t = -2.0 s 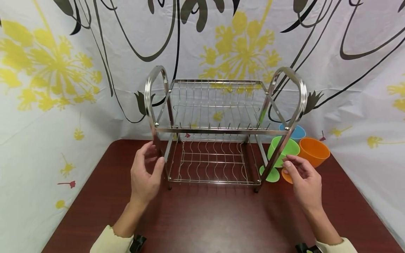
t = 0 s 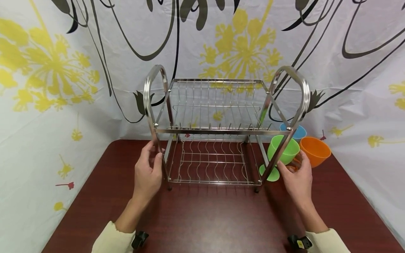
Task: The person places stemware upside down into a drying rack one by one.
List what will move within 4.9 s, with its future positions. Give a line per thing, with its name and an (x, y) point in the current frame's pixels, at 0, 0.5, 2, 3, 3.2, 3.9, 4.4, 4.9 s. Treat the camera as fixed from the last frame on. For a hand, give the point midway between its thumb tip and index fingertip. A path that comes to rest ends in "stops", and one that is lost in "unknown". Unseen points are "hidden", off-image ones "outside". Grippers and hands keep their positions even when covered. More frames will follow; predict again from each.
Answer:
green plastic goblet: (284, 151) (283, 151) (287, 151) (295, 156) (297, 157) (299, 162) (299, 165) (296, 168)
right hand: (292, 154) (290, 154) (291, 151) (302, 157) (304, 159) (309, 165) (309, 168) (306, 172)

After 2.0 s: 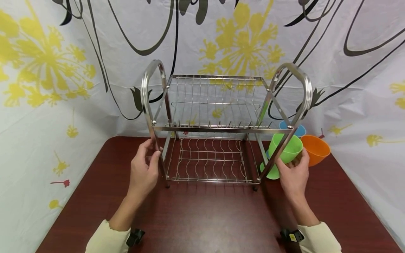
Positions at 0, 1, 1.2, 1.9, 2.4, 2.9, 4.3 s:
green plastic goblet: (287, 150) (295, 155) (298, 156) (300, 161) (300, 164) (297, 167) (269, 167)
right hand: (291, 150) (302, 156) (304, 157) (309, 164) (310, 167) (306, 171) (277, 169)

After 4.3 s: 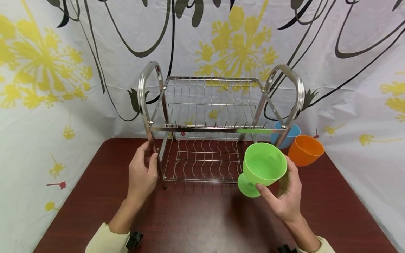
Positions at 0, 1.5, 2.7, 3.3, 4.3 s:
green plastic goblet: (263, 167) (249, 163) (228, 169) (223, 170) (220, 169)
left hand: (159, 148) (154, 151) (172, 156) (179, 157) (192, 162)
right hand: (271, 168) (255, 164) (239, 171) (234, 173) (231, 174)

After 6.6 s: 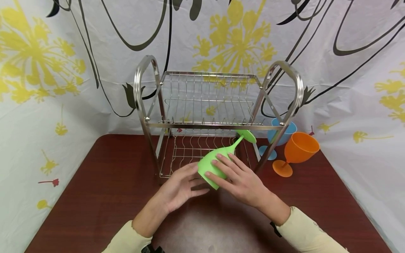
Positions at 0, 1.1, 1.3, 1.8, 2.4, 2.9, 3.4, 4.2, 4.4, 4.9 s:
green plastic goblet: (215, 165) (214, 169) (214, 169) (213, 169) (214, 170) (214, 171) (214, 173) (217, 175) (217, 175) (219, 169)
left hand: (206, 165) (204, 169) (205, 170) (204, 170) (205, 172) (205, 172) (206, 173) (201, 170) (199, 168) (188, 161)
right hand: (217, 176) (228, 168) (231, 166) (230, 167) (226, 166) (227, 168) (225, 172) (223, 176) (222, 176) (224, 170)

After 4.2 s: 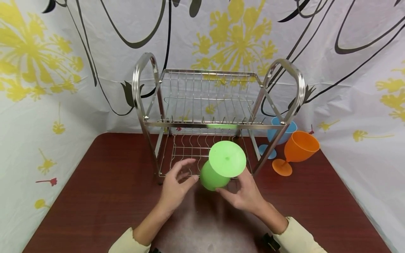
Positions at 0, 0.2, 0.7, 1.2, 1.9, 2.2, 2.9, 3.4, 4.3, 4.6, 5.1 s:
green plastic goblet: (216, 174) (216, 174) (219, 169) (222, 165) (226, 163) (228, 160) (232, 155) (239, 142) (239, 120) (243, 108) (249, 90)
left hand: (201, 169) (199, 168) (188, 161) (179, 154) (166, 152) (163, 152) (156, 150) (151, 148) (153, 142) stops
right hand: (222, 175) (222, 175) (224, 170) (227, 167) (232, 164) (234, 161) (242, 154) (250, 139) (251, 120) (254, 105) (259, 83)

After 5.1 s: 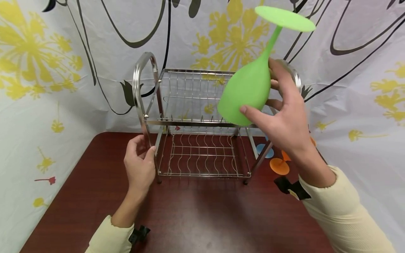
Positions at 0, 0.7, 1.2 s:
right hand: (257, 83) (251, 76) (251, 76)

